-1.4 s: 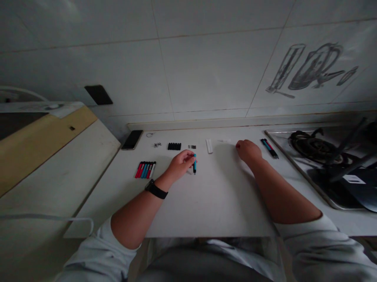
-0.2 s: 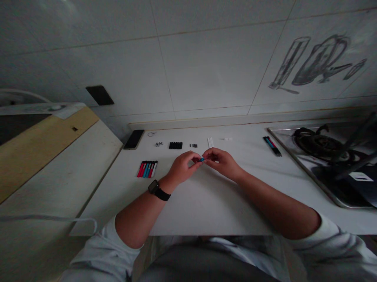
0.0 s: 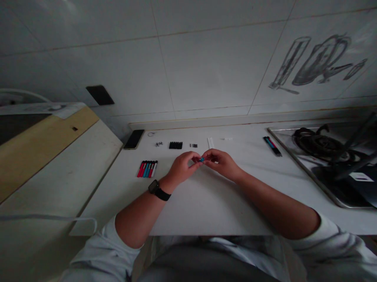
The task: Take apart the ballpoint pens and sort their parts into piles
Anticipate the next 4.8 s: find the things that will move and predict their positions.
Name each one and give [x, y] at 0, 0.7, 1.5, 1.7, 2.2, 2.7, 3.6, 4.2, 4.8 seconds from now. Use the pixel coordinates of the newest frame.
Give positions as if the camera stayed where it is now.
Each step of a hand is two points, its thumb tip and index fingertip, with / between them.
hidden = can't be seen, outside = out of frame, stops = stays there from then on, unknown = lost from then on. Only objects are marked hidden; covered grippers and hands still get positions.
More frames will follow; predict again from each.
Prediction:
blue pen barrel with black end: [201, 160] [216, 147] [216, 163] stops
black pen grip section: [181, 145] [181, 145] [181, 145] [181, 145] [181, 145] [181, 145] [181, 145] [181, 145] [203, 146]
small silver pen tip: hidden hidden hidden hidden hidden [158, 144] [167, 145] [173, 146] [191, 148]
left hand: [202, 164]/[200, 160] [197, 162]/[199, 160] [197, 162]/[198, 161] [194, 160]/[196, 158] [159, 149]/[157, 140] [159, 151]/[159, 148] [172, 151]/[172, 151] [173, 148]/[172, 147] [190, 150]/[191, 149]
right hand: [203, 162]/[203, 160] [220, 143]/[220, 141] [219, 163]/[214, 164] [218, 163]/[214, 164] [217, 161]/[214, 162] [217, 160]/[214, 161] [188, 148]/[182, 144] [184, 147]/[184, 148] [204, 147]/[202, 146]

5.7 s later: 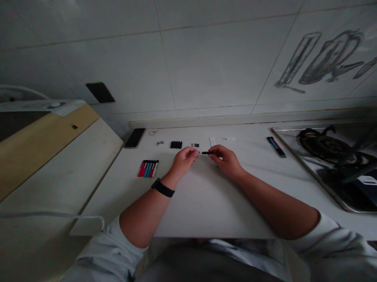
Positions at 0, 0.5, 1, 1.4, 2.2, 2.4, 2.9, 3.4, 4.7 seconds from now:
black pen grip section: [207, 153] [206, 154] [205, 155] [204, 155] [204, 154] [204, 154] [202, 158] [199, 152] [198, 150]
left hand: [198, 152]/[197, 154] [199, 153]/[198, 157] [200, 153]/[198, 160] [199, 155]/[199, 155] [198, 154]/[198, 154] [198, 154]/[198, 155] [202, 161]/[202, 157] [195, 153]/[197, 156] [197, 154]/[197, 151]
right hand: [210, 155]/[209, 152] [209, 157]/[208, 154] [209, 157]/[207, 156] [208, 157]/[207, 156] [208, 158]/[207, 155] [208, 158]/[208, 157] [208, 160]/[205, 159] [209, 148]/[206, 145] [209, 144]/[209, 144]

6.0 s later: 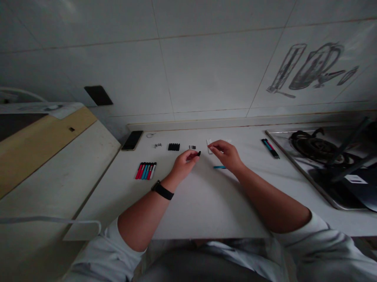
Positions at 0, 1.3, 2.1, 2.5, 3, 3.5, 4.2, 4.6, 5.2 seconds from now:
blue pen barrel with black end: [220, 167] [220, 167] [220, 167] [220, 167] [220, 167] [220, 167] [219, 150] [218, 151] [213, 158]
thin white ink refill: [210, 147] [213, 154] [210, 154] [210, 155] [205, 158] hidden hidden hidden hidden
right hand: [211, 147]/[209, 148] [216, 160]/[214, 161] [212, 154]/[208, 155] [210, 155]/[206, 156] [208, 161]/[200, 158] [217, 153]/[216, 153] [216, 150]/[213, 150] [215, 151]/[212, 150] [210, 158]/[208, 158]

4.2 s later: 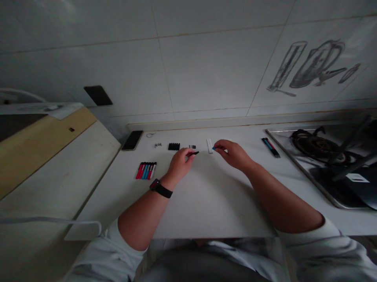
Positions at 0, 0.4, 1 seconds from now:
blue pen barrel with black end: [219, 149] [218, 150] [213, 157]
right hand: [216, 149]/[214, 150] [216, 150]/[213, 150] [210, 157]/[208, 157]

